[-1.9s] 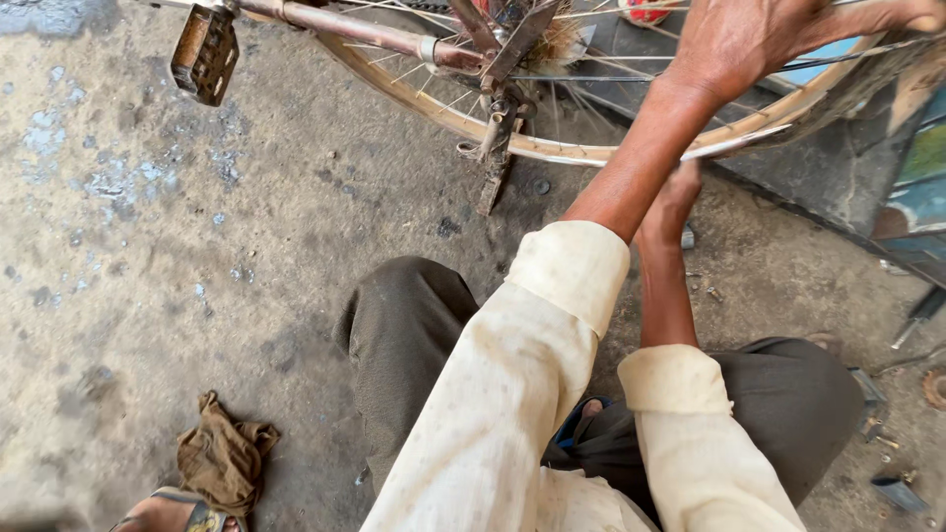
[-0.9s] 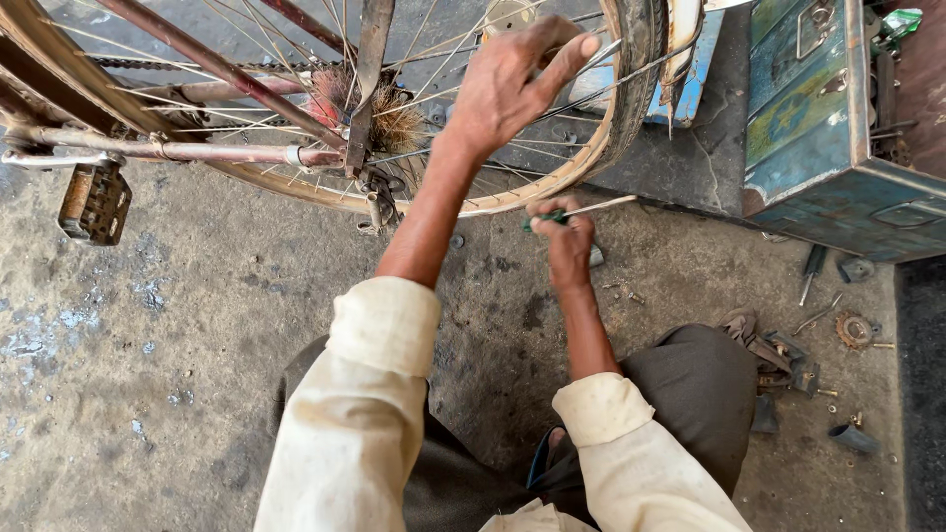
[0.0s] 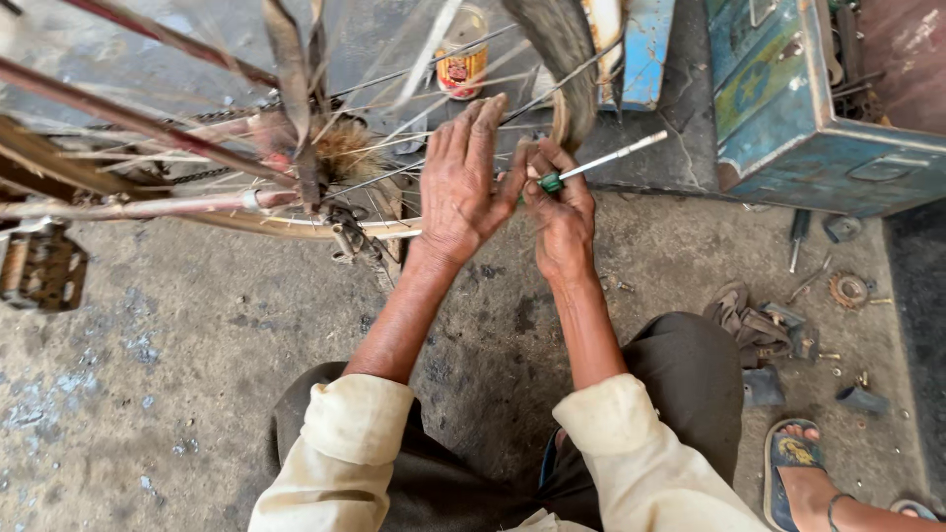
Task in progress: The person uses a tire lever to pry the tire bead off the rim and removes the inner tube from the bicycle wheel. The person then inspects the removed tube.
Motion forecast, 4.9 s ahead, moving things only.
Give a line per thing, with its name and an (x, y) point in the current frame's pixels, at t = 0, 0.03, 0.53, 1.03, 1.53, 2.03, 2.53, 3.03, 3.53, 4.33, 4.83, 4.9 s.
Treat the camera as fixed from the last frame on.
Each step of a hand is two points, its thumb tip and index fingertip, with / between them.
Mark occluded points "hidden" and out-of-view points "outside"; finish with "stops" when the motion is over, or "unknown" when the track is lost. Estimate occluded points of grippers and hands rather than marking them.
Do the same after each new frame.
green-handled screwdriver: (579, 168) (582, 170) (668, 217) (671, 142) (641, 158) (546, 204) (522, 183) (534, 184) (579, 178) (668, 168) (637, 200) (634, 204)
bicycle rear wheel with tire: (325, 148) (324, 148) (333, 149) (349, 142) (341, 147) (336, 151) (332, 152) (339, 168) (344, 173) (356, 159) (341, 154) (337, 159)
left hand: (515, 151)/(494, 97) (516, 150)/(493, 94) (521, 119)/(496, 104) (520, 115)/(498, 124) (525, 119)/(504, 126) (519, 121)/(495, 125) (515, 122)/(497, 124) (512, 125)/(486, 130) (511, 123)/(487, 135) (518, 128)/(491, 139) (513, 120)/(484, 141) (508, 122)/(484, 144)
right hand: (532, 184)/(546, 144) (536, 187)/(553, 145) (687, 234)/(670, 214) (688, 155)/(664, 145) (654, 180)/(632, 168) (531, 226)/(531, 197) (494, 192)/(497, 179) (509, 207)/(514, 181) (497, 291)/(490, 283) (675, 175)/(654, 169) (636, 219)/(623, 207) (632, 219)/(620, 206)

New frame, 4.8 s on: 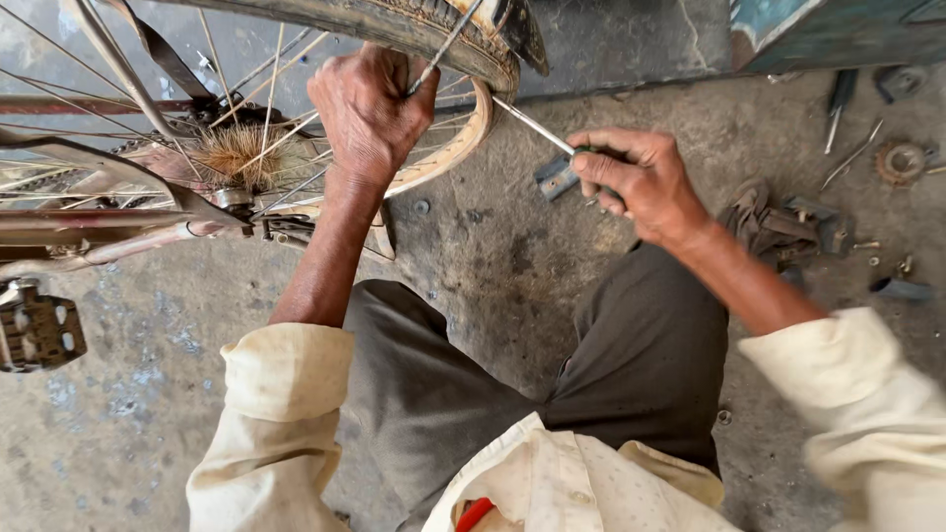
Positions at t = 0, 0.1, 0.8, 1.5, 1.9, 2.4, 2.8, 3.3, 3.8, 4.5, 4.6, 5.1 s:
green-handled screwdriver: (569, 151) (565, 158) (433, 172) (464, 198) (472, 244) (481, 306) stops
flat metal tire lever: (127, 74) (127, 74) (127, 74) (127, 74) (127, 74) (157, 44) (166, 251) (559, 210) (480, 125) (519, 72) (524, 74) (511, 75)
bicycle rear wheel with tire: (239, 157) (238, 163) (260, 168) (253, 136) (253, 138) (259, 144) (256, 149) (213, 168) (228, 165) (237, 160) (242, 162) (233, 169)
left hand: (427, 67)/(396, 101) (423, 69)/(399, 104) (452, 81)/(438, 96) (455, 45)/(436, 52) (449, 29)/(432, 27) (456, 48)/(440, 42) (450, 52)/(436, 50) (415, 109)/(395, 63) (393, 111)/(381, 87) (399, 98)/(369, 71) (407, 95)/(377, 74) (419, 93)/(398, 108)
right hand: (585, 163)/(573, 147) (581, 165)/(569, 147) (419, 175)/(427, 155) (465, 224)/(473, 213) (468, 196)/(464, 192) (201, 68)/(169, 61) (283, 254)/(261, 251) (564, 224)/(556, 193) (495, 147)/(483, 124) (564, 81)/(540, 64) (561, 80)/(540, 64) (542, 59)/(538, 55)

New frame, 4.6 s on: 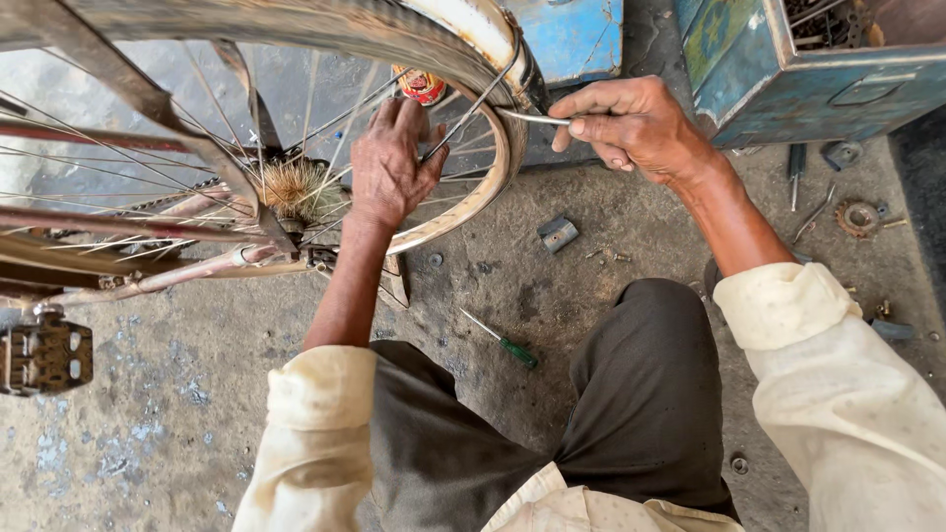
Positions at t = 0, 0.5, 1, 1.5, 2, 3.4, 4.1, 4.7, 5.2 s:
flat metal tire lever: (544, 120) (532, 122) (486, 160) (547, 171) (528, 166) (542, 176) hidden hidden (532, 197)
bicycle rear wheel with tire: (293, 189) (281, 198) (295, 199) (289, 189) (277, 185) (287, 175) (327, 125) (258, 181) (277, 164)
left hand: (439, 138)/(416, 121) (448, 139)/(428, 151) (465, 148)/(438, 146) (452, 112)/(415, 124) (450, 116)/(421, 138) (456, 106)/(431, 107) (502, 210)/(474, 161) (204, 177)/(171, 180) (184, 166)/(207, 177)
right hand: (574, 126)/(555, 114) (556, 111)/(553, 108) (447, 182)/(445, 155) (567, 182)/(548, 170) (542, 176)/(531, 172) (547, 175)/(558, 184) (528, 148)/(517, 150) (451, 111)/(449, 106) (566, 210)/(539, 206)

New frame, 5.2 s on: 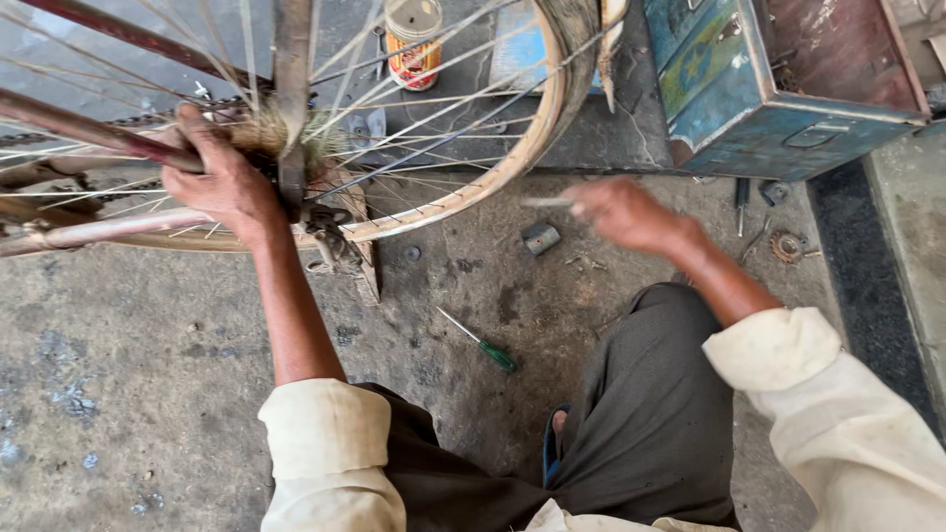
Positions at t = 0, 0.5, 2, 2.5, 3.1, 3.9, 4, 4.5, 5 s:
flat metal tire lever: (550, 201) (575, 152) (549, 184) (542, 182) (508, 177) (501, 183) (500, 184) (493, 188) (569, 140)
bicycle rear wheel with tire: (288, 136) (288, 136) (288, 136) (288, 136) (288, 136) (275, 91) (290, 91) (278, 134) (278, 134)
left hand: (187, 119)/(202, 139) (173, 138)/(158, 143) (185, 140)/(174, 147) (200, 126)/(204, 136) (163, 135)/(176, 141) (185, 125)/(156, 140) (179, 131)/(119, 148) (177, 101)/(100, 92) (145, 105)/(149, 88)
right hand: (580, 215)/(555, 210) (596, 151)/(585, 165) (576, 196)/(559, 181) (544, 191)/(546, 191) (506, 190)/(500, 182) (463, 151)/(458, 145) (468, 153)/(466, 144) (516, 197)/(498, 177) (590, 135)/(579, 130)

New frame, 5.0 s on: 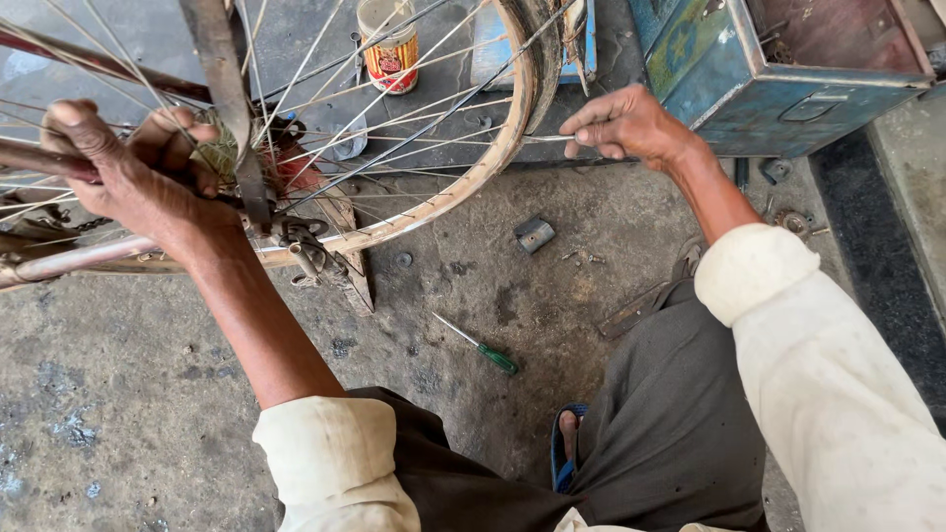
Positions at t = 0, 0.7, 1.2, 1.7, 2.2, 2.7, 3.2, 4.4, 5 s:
flat metal tire lever: (556, 139) (478, 167) (464, 178) (451, 188) (438, 197) (514, 177) (554, 157) (492, 193) (410, 225)
bicycle rear wheel with tire: (244, 155) (250, 154) (263, 158) (263, 158) (249, 153) (250, 155) (250, 155) (250, 155) (258, 152)
left hand: (73, 125)/(85, 104) (73, 128)/(86, 94) (85, 128)/(83, 90) (84, 150)/(150, 147) (70, 161)/outside (71, 139)/(114, 164) (84, 137)/(128, 179) (82, 146)/(94, 126) (126, 153)/(112, 160)
right hand: (579, 133)/(567, 128) (480, 155)/(472, 153) (469, 251)/(448, 240) (512, 207)/(502, 211) (454, 173)/(442, 176) (504, 206)/(502, 200) (565, 184)/(558, 171) (480, 197)/(468, 194) (401, 231)/(406, 225)

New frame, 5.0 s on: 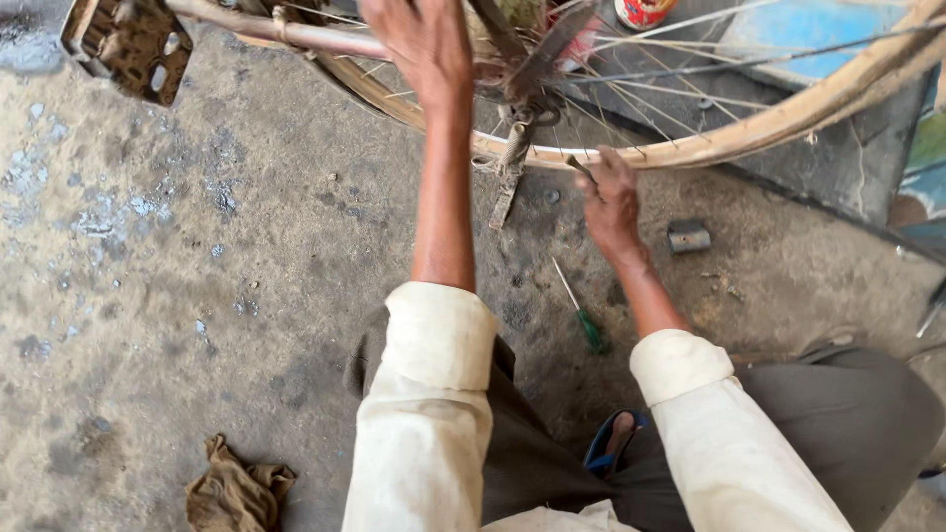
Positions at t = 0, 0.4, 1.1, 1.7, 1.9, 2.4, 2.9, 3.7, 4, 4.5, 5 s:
flat metal tire lever: (584, 171) (595, 163) (760, 183) (811, 151) (819, 127) (716, 149) (691, 171) (661, 197) (612, 157) (561, 175) (641, 144)
bicycle rear wheel with tire: (532, 27) (506, 17) (503, 22) (503, 22) (503, 22) (491, 30) (485, 31) (485, 31) (483, 31) (521, 55) (519, 40)
left hand: outside outside (364, 23)/(352, 69) (346, 28)/(340, 59) (339, 32)/(341, 61) (340, 38)/(339, 67) (344, 31)/(354, 60) (339, 23)/(368, 58) (341, 23)/(351, 63) unknown
right hand: (575, 172)/(579, 170) (596, 172)/(599, 173) (814, 201)/(781, 185) (854, 163)/(823, 156) (872, 134)/(833, 129) (731, 135)/(729, 127) (592, 221)/(575, 208) (656, 213)/(644, 207) (653, 153)/(643, 151) (560, 179)/(571, 175) (638, 144)/(651, 160)

